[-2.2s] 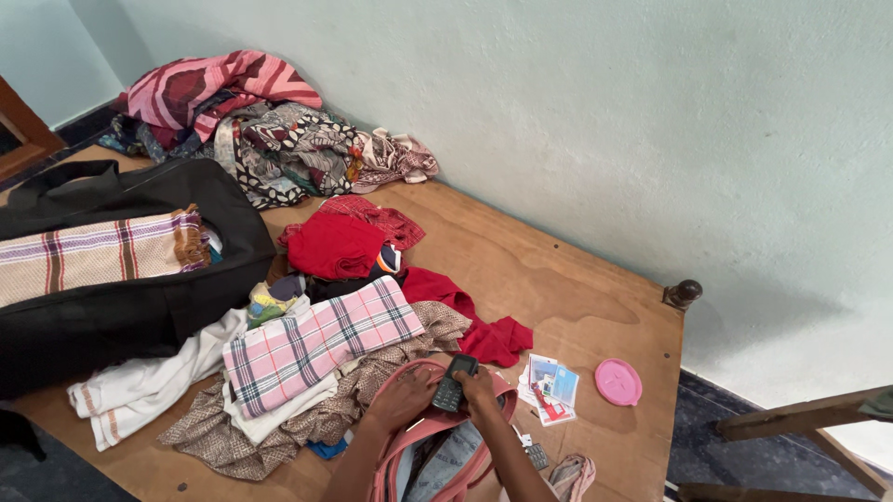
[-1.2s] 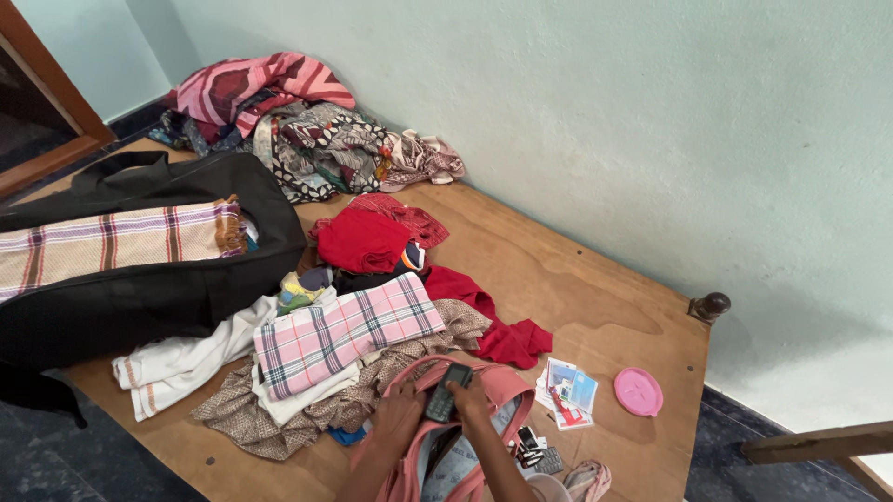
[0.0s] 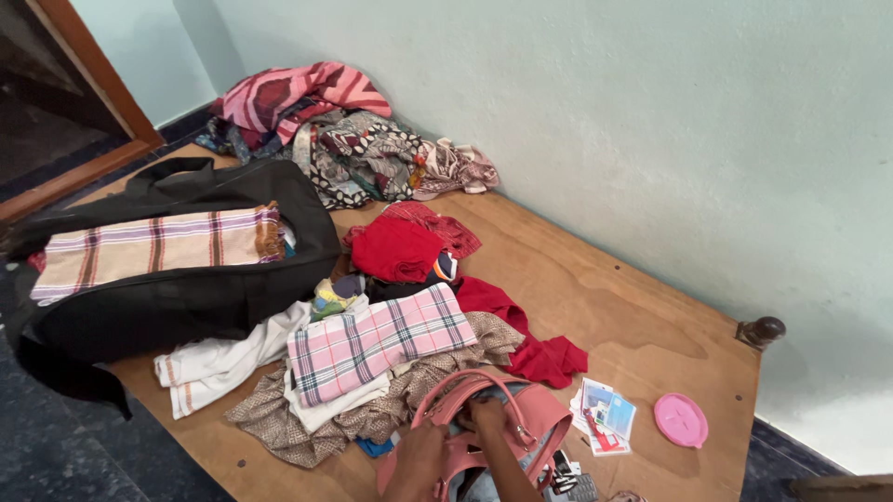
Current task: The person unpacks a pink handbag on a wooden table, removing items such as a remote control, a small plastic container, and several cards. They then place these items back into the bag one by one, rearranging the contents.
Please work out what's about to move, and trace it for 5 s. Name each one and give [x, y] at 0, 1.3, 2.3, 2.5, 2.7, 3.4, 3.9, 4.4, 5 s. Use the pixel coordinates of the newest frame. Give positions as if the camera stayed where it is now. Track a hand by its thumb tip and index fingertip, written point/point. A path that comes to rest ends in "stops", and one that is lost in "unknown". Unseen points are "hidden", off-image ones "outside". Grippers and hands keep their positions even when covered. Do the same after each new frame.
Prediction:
pink handbag: [477, 443] [464, 464] [464, 464] [464, 464] [464, 464] [464, 464] [475, 444] [467, 439] [478, 443]
card of black and white hair clips: [562, 473] [562, 473] [562, 473] [562, 473] [562, 473] [568, 465] [582, 468] [515, 464] [476, 465]
left hand: [444, 447]/[444, 436] [555, 494]/[558, 472] outside outside outside [518, 492]/[519, 482] [460, 449]/[455, 421] [436, 462]/[431, 415] [459, 484]/[441, 422]
right hand: [464, 392]/[465, 392] [624, 474]/[618, 465] [609, 501]/[604, 493] [593, 487]/[589, 479] [575, 476]/[576, 464] [557, 452]/[560, 455] [576, 454]/[579, 462] [520, 462]/[522, 462] [478, 457]/[483, 458]

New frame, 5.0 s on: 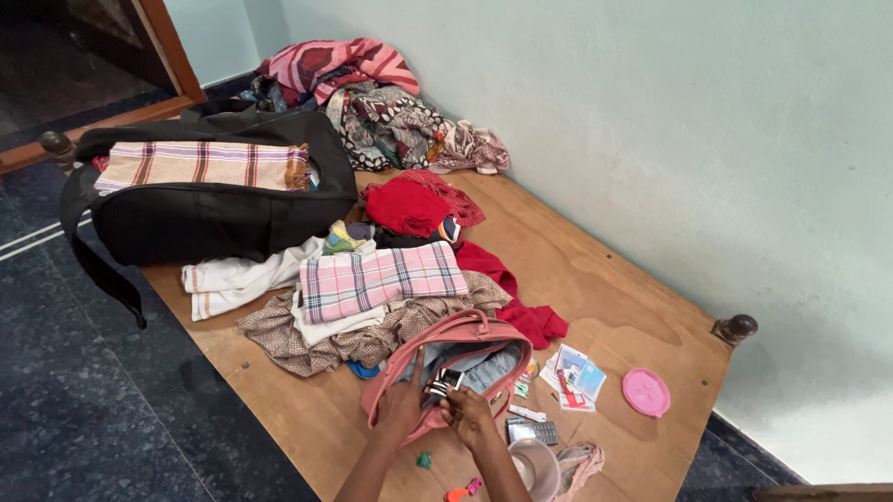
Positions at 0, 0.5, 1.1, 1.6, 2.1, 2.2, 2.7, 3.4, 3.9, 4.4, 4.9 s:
pink handbag: [449, 374] [447, 371] [448, 370] [448, 374] [441, 377] [439, 379] [417, 387] [393, 322] [400, 326] [399, 344] [405, 385]
card of black and white hair clips: [444, 385] [442, 392] [436, 389] hidden hidden hidden [390, 382] hidden hidden hidden hidden
thin bangles: hidden hidden hidden hidden hidden hidden hidden [489, 370] [489, 370] [498, 390] [520, 394]
left hand: [427, 404]/[419, 348] [410, 399]/[416, 343] [423, 406]/[415, 343] [417, 405]/[414, 347] [425, 392]/[412, 347] [444, 390]/[434, 358] [503, 422]/[501, 398] [427, 347]/[413, 312] [432, 358]/[417, 321] [447, 394]/[431, 353] [461, 434]/[449, 408]
right hand: [448, 385]/[452, 387] [447, 393]/[446, 388] [443, 393]/[439, 387] [438, 391]/[445, 378] [482, 402]/[477, 394] [494, 408]/[489, 401] [555, 431]/[549, 425] [541, 414]/[537, 409] [480, 408]/[478, 392] [496, 428]/[489, 412] [514, 408]/[513, 411]

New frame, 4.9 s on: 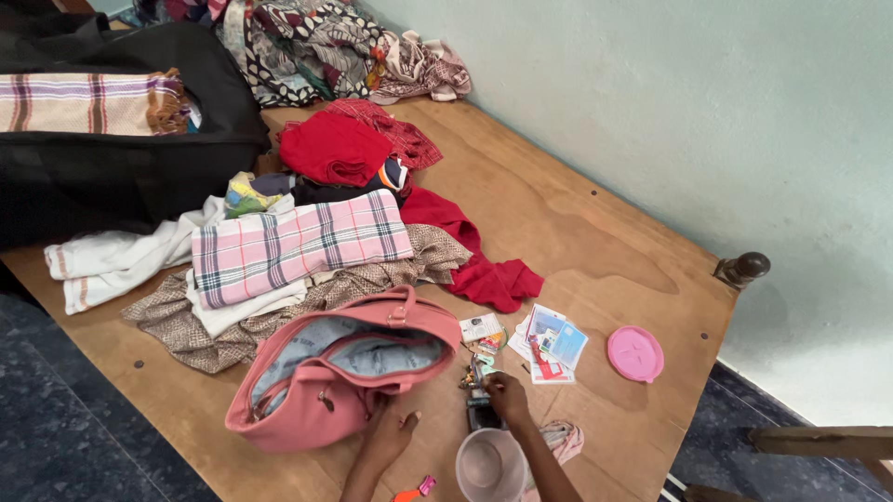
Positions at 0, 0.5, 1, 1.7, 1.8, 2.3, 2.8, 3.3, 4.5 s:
pink handbag: [343, 370] [342, 377] [343, 373] [380, 381] [380, 380] [366, 395] [364, 390] [361, 390] [340, 398]
thin bangles: [481, 374] [488, 385] [442, 418] [355, 438] [352, 455] [308, 459] hidden hidden hidden
left hand: [419, 417]/[404, 387] [450, 440]/[452, 419] [369, 391]/[367, 365] [336, 422]/[340, 406] [330, 423]/[339, 399] [302, 387]/[290, 373] [298, 370]/[285, 364] [306, 369]/[290, 359] [409, 451]/[419, 422]
right hand: [483, 377]/[482, 379] [500, 386]/[493, 384] [456, 396]/[449, 396] [394, 419]/[389, 420] [393, 432]/[390, 432] [372, 424]/[369, 422] [364, 379]/[359, 372] [359, 389]/[355, 381] [514, 460]/[512, 447]

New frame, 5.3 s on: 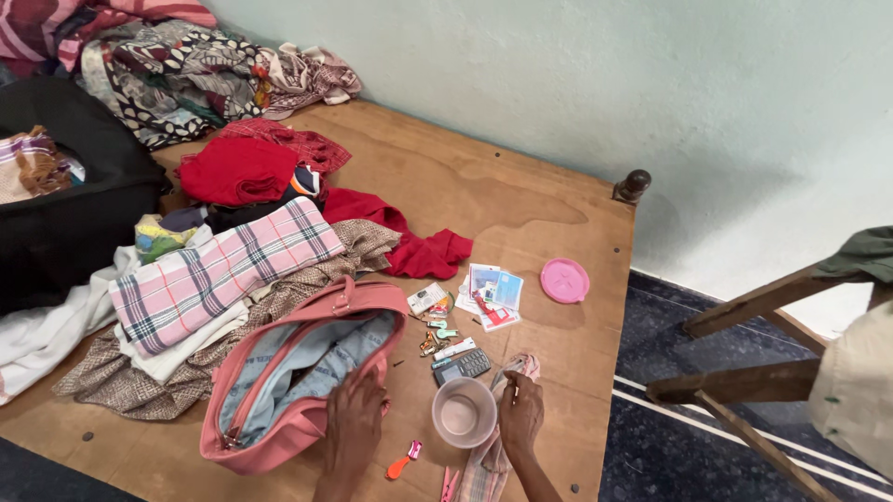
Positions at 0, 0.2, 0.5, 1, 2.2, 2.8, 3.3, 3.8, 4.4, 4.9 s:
pink handbag: [303, 379] [309, 374] [309, 374] [309, 374] [309, 374] [309, 374] [309, 374] [309, 374] [331, 369] [329, 360]
white ID card: [427, 297] [427, 297] [427, 297] [427, 297] [449, 303] [419, 364] [358, 387] [393, 359] [404, 338] [394, 327]
left hand: [385, 406]/[382, 389] [396, 417]/[398, 399] [424, 420]/[416, 396] [425, 415]/[426, 407] [441, 374]/[435, 353] [399, 390]/[392, 372] [357, 387]/[361, 392] [366, 374]/[370, 371] [239, 392]/[223, 394] [250, 342]/[245, 336]
right hand: [511, 384]/[509, 374] [510, 379]/[508, 371] [510, 369]/[506, 363] [486, 358]/[483, 354] [459, 318]/[460, 322] [426, 355]/[423, 358] [407, 375]/[408, 363] [423, 340]/[427, 341] [429, 324]/[434, 329] [430, 323]/[434, 326]

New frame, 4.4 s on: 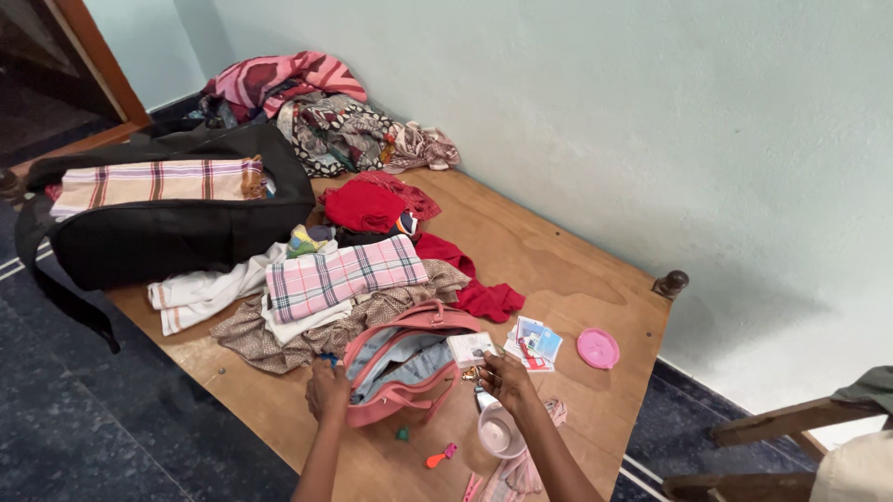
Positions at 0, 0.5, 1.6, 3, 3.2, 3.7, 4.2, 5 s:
pink handbag: [405, 365] [403, 360] [406, 392] [414, 392] [411, 391] [396, 379] stops
white ID card: [472, 349] [470, 341] [415, 343] hidden hidden hidden hidden hidden
left hand: [340, 362]/[327, 361] [353, 329]/[350, 324] [383, 354]/[389, 347] [394, 352]/[401, 333] [426, 340]/[429, 324] [517, 384]/[523, 373] [526, 370]/[524, 354] [540, 369]/[537, 369]
right hand: [486, 350]/[489, 355] [486, 349]/[488, 353] [426, 349]/[441, 343] [464, 352]/[465, 346] [493, 361]/[492, 359] [547, 394]/[544, 391] [563, 386]/[561, 382] [554, 363]/[557, 363]

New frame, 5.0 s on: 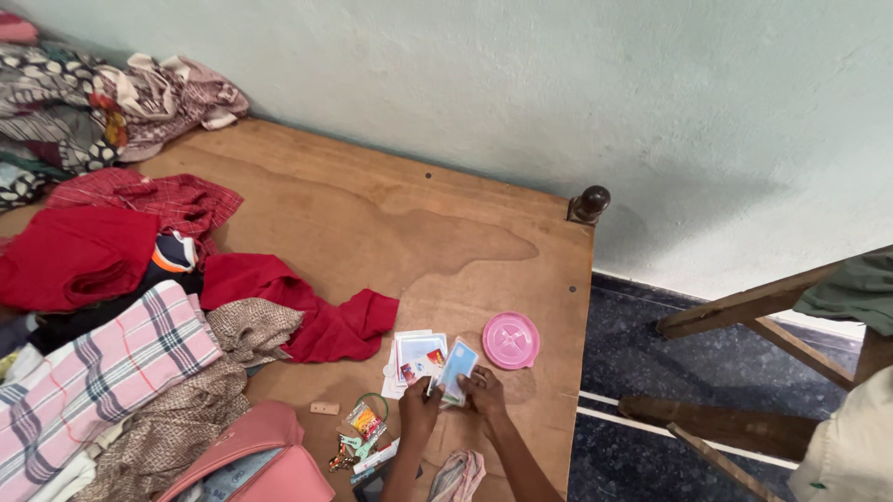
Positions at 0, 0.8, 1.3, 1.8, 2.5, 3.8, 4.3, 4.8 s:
pink handbag: [254, 463] [254, 463] [254, 463] [254, 463] [254, 463] [292, 457] [262, 490] [239, 494]
blue and white cards: [456, 371] [420, 403] [385, 460] [372, 496] outside hidden hidden hidden
left hand: [443, 387]/[439, 386] [392, 375]/[401, 376] [350, 412]/[393, 385] [312, 442]/[383, 417] outside/[233, 494] outside/[178, 498] outside/[190, 491] [371, 497]/[380, 478]
right hand: [458, 373]/[464, 366] [437, 395]/[441, 393] [398, 490]/[416, 451] [401, 491]/[408, 454] outside [216, 468]/[213, 485] [250, 448]/[262, 478] [423, 433]/[418, 450]

